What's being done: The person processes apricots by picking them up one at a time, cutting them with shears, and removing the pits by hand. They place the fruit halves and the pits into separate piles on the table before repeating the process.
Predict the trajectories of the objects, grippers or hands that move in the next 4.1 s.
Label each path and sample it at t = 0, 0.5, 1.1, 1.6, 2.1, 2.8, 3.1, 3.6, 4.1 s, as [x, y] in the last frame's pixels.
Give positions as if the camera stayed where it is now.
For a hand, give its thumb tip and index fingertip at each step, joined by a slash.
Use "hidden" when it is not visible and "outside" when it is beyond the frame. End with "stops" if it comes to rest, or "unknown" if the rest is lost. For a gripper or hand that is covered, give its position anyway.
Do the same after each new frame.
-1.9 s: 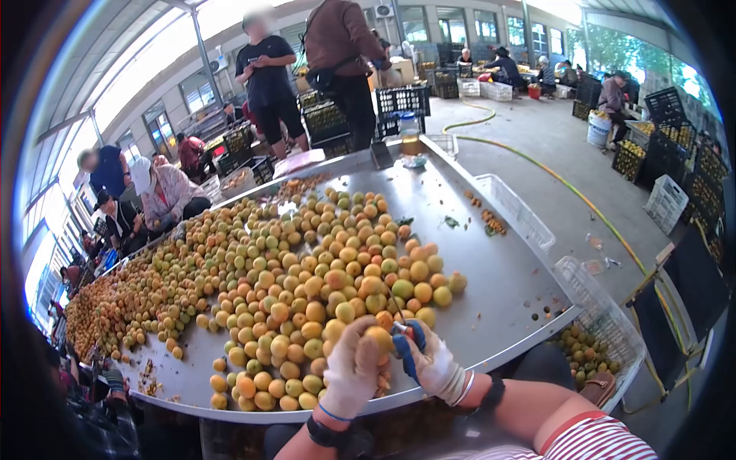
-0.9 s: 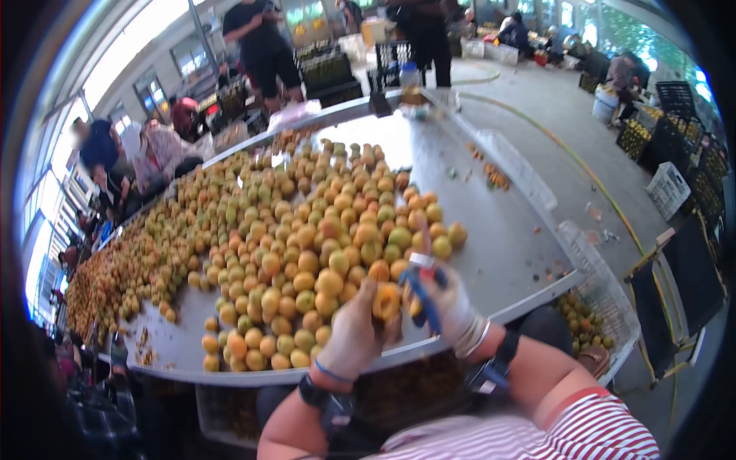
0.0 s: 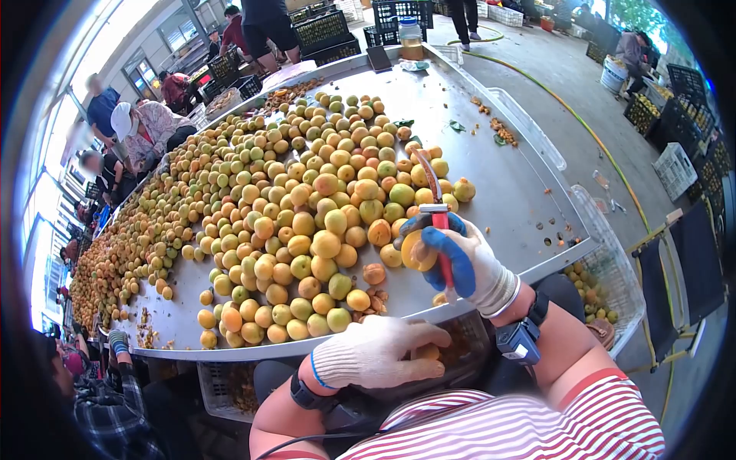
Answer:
red-handled curved knife with peeler: [438, 214] [464, 205] [542, 228] [501, 237] [490, 204] [522, 186] [521, 185] [489, 191] [423, 229]
yellow-orange apricot: [419, 251] [389, 270] [431, 306] [422, 295] [432, 316] [444, 342] hidden hidden hidden
blemished orange apricot: [379, 232] [379, 232] [379, 232] [379, 232] [379, 232] [379, 232] [383, 232] [388, 242] [382, 275]
left hand: [435, 364]/[445, 343] [402, 282]/[394, 248] [437, 318]/[434, 279] [425, 304]/[431, 282] [430, 286]/[430, 264] [439, 337]/[444, 322] [377, 238]/[385, 216] [402, 264]/[382, 225] [384, 297]/[381, 242]
right hand: [428, 225]/[413, 224] [442, 207]/[432, 228] [487, 219]/[470, 270] [447, 224]/[440, 258] [460, 200]/[446, 207] [491, 175]/[474, 201] [488, 176]/[471, 191] [464, 187]/[453, 197] [418, 237]/[413, 236]

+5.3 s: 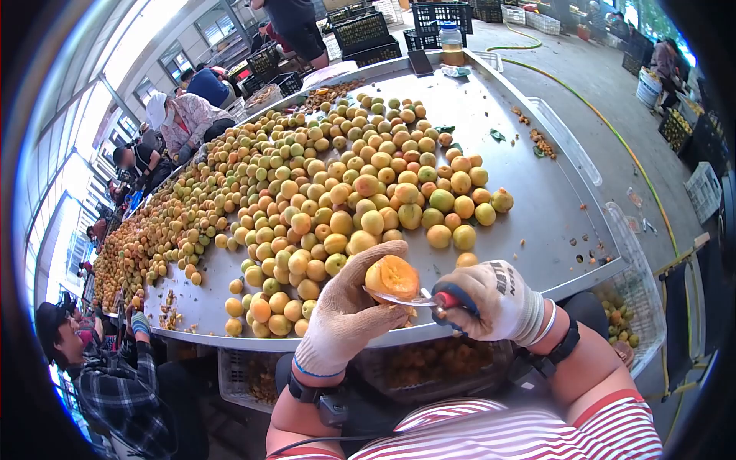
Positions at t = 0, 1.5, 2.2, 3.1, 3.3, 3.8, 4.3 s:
red-handled curved knife with peeler: [430, 301] [442, 257] [445, 250] [447, 269] [429, 297] [433, 296] [427, 292]
blemished orange apricot: [392, 281] [407, 320] [407, 294] [400, 279] stops
left hand: [410, 306]/[394, 249] [404, 341]/[420, 297] [424, 334]/[404, 259] [405, 287]/[391, 249] [401, 292]/[387, 249] [410, 295]/[384, 254] [408, 292]/[380, 261]
right hand: [441, 313]/[442, 285] [441, 276]/[449, 251] [449, 262]/[451, 270] [439, 286]/[443, 255] [438, 309]/[434, 283] [436, 309]/[434, 279] [427, 307]/[429, 274]

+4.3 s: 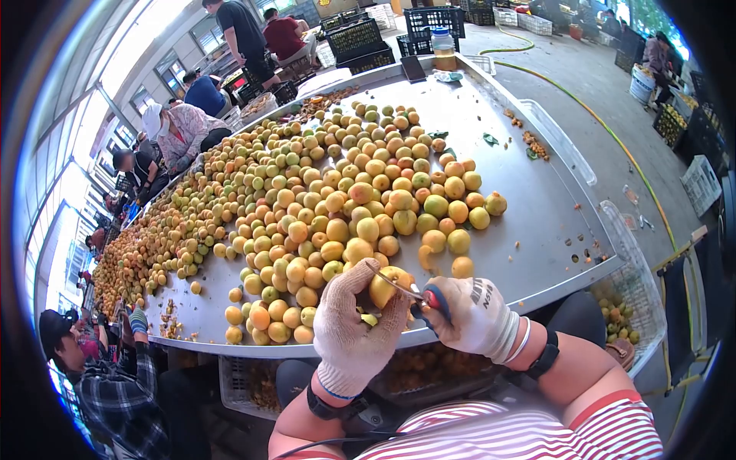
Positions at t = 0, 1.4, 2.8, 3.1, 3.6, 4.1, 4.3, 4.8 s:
left hand: [402, 297]/[374, 267] [391, 290]/[370, 253] [403, 315]/[388, 254] [395, 310]/[385, 250] [379, 305]/[389, 248] [380, 284]/[404, 255] [401, 304]/[391, 243] [409, 310]/[375, 241]
right hand: [421, 311]/[422, 278] [426, 312]/[425, 299] [426, 315]/[427, 309] [424, 316]/[424, 309] [421, 313]/[422, 300] stops

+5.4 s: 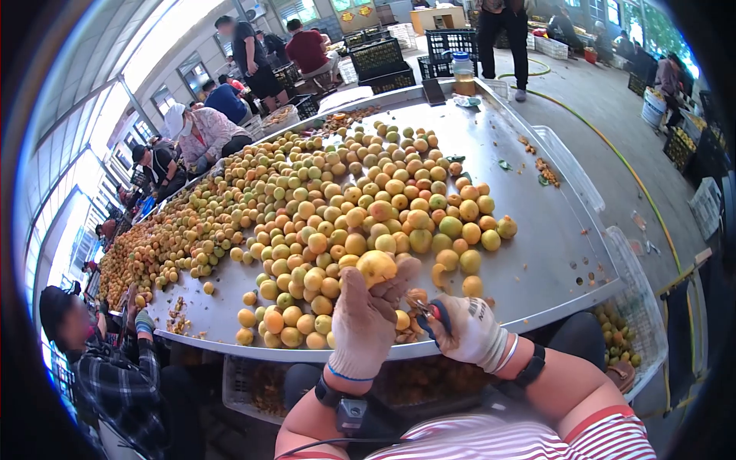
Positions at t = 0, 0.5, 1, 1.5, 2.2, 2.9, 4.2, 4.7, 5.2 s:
red-handled curved knife with peeler: [423, 307] [445, 290] [453, 294] [445, 296] [481, 247] [470, 264] [459, 269] [473, 252] [587, 240]
blemished orange apricot: [377, 270] [431, 304] [434, 309] [431, 314] [422, 303] [425, 290] [423, 291] [450, 279] [452, 313]
left hand: [342, 269]/[391, 259] [416, 298]/[426, 298] [417, 296]/[434, 299] [408, 285]/[434, 300] [394, 270]/[436, 296] [436, 300]/[423, 272] [439, 288]/[432, 274] [441, 294]/[431, 266] [467, 326]/[458, 290]
right hand: [429, 318]/[430, 306] [423, 317]/[439, 281] [429, 307]/[440, 299] [428, 304]/[441, 295] [473, 253]/[458, 256] [454, 266]/[444, 273] [440, 277]/[443, 282] [458, 260]/[456, 260] [561, 235]/[543, 281]

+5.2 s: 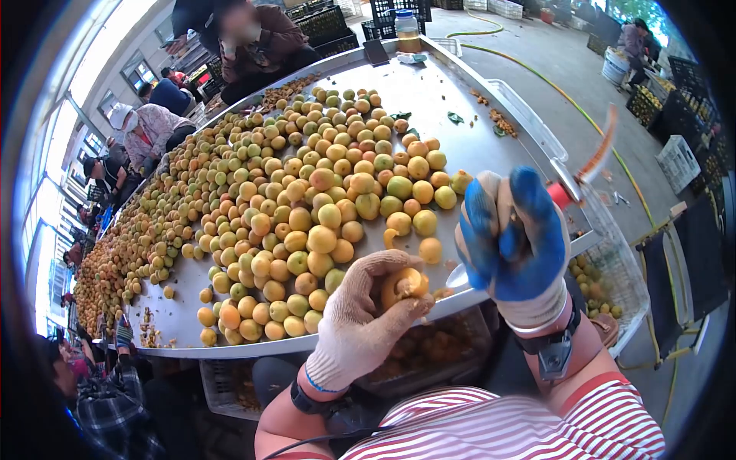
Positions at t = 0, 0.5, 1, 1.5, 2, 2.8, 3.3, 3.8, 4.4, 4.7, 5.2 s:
red-handled curved knife with peeler: [566, 187] [569, 272] [513, 286] [518, 220] [503, 219] [477, 223] [409, 244] [421, 235] [471, 183] [463, 187] [426, 221]
blemished orange apricot: [404, 289] [415, 300] [415, 300] [432, 300] [434, 302] hidden hidden [383, 254] [426, 203] [415, 238] [394, 266]
left hand: [424, 303]/[408, 260] [431, 314]/[416, 271] [436, 318]/[431, 278] [430, 311]/[432, 261] [433, 314]/[438, 270] [406, 268]/[419, 259] [374, 248]/[380, 233] [338, 239]/[356, 229] [421, 288]/[410, 268] [416, 272]/[405, 246] [406, 272]/[386, 250]
right hand: [531, 182]/[512, 243] [506, 262]/[483, 297] [431, 286]/[426, 272] [466, 210]/[462, 259] [453, 212]/[448, 251] [431, 213]/[424, 246] [377, 246]/[381, 251] [395, 247]/[396, 242] [438, 190]/[438, 187] [432, 199]/[435, 200] [409, 242]/[415, 251]

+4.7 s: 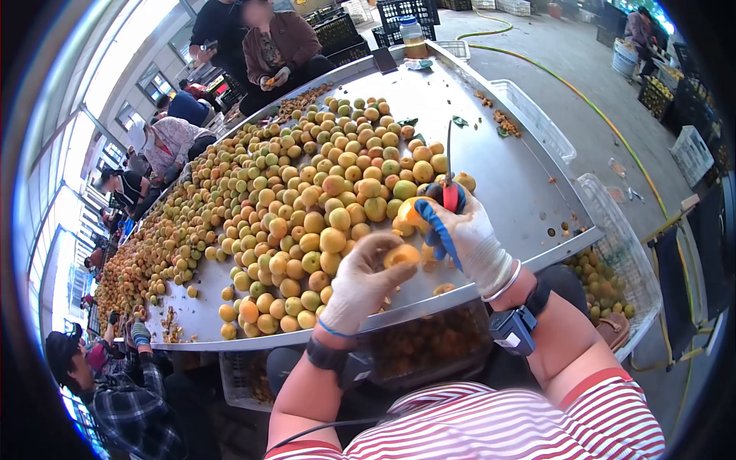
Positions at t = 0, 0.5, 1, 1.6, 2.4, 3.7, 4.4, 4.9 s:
red-handled curved knife with peeler: [450, 187] [416, 220] [488, 192] [480, 162] [455, 169] [415, 212] [413, 210] [406, 211]
blemished orange apricot: [408, 236] [387, 260] [393, 339] hidden hidden hidden hidden hidden
yellow apricot: hidden hidden hidden hidden hidden hidden [324, 241] [351, 224]
left hand: [411, 267]/[402, 244] [395, 265]/[379, 246] [393, 345]/[404, 349] [407, 249]/[395, 226] [377, 259]/[371, 250] [222, 453]/[213, 447] [344, 255]/[321, 236] [340, 243]/[355, 192]
right hand: [421, 199]/[425, 200] [400, 239]/[408, 247] [465, 194]/[464, 207] [467, 171]/[467, 173] [448, 176]/[447, 183] [408, 225]/[407, 221] [411, 227]/[409, 215] [412, 224]/[398, 232]

